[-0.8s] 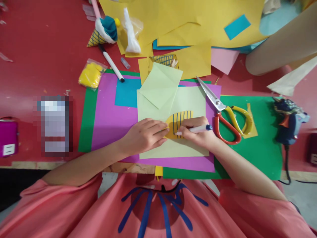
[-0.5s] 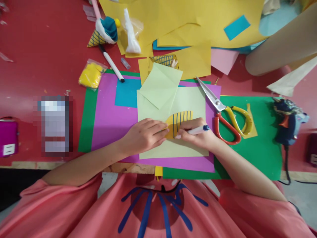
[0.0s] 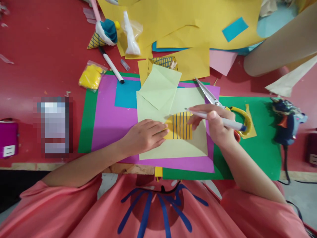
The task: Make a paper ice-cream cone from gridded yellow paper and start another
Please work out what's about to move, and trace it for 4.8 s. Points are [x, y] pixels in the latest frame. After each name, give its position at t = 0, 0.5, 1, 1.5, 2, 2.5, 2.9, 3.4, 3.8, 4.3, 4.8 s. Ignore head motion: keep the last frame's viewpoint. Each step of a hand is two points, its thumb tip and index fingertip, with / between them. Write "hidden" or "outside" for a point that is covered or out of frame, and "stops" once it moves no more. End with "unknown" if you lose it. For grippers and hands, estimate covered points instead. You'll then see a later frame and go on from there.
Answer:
white marker with blue end: [218, 120] [206, 110] [207, 107] [195, 122] [195, 122] [195, 123] [196, 125] [196, 126] [196, 128] [196, 130] [195, 131]
right hand: [200, 111]/[190, 113] [191, 113]/[192, 98] [195, 109]/[195, 94] [182, 118]/[179, 116] [183, 117]/[181, 117] [183, 119]/[181, 122] [183, 120]/[183, 126] [183, 122]/[186, 130] [183, 124]/[186, 131] [182, 128]/[193, 135] [182, 129]/[188, 138]

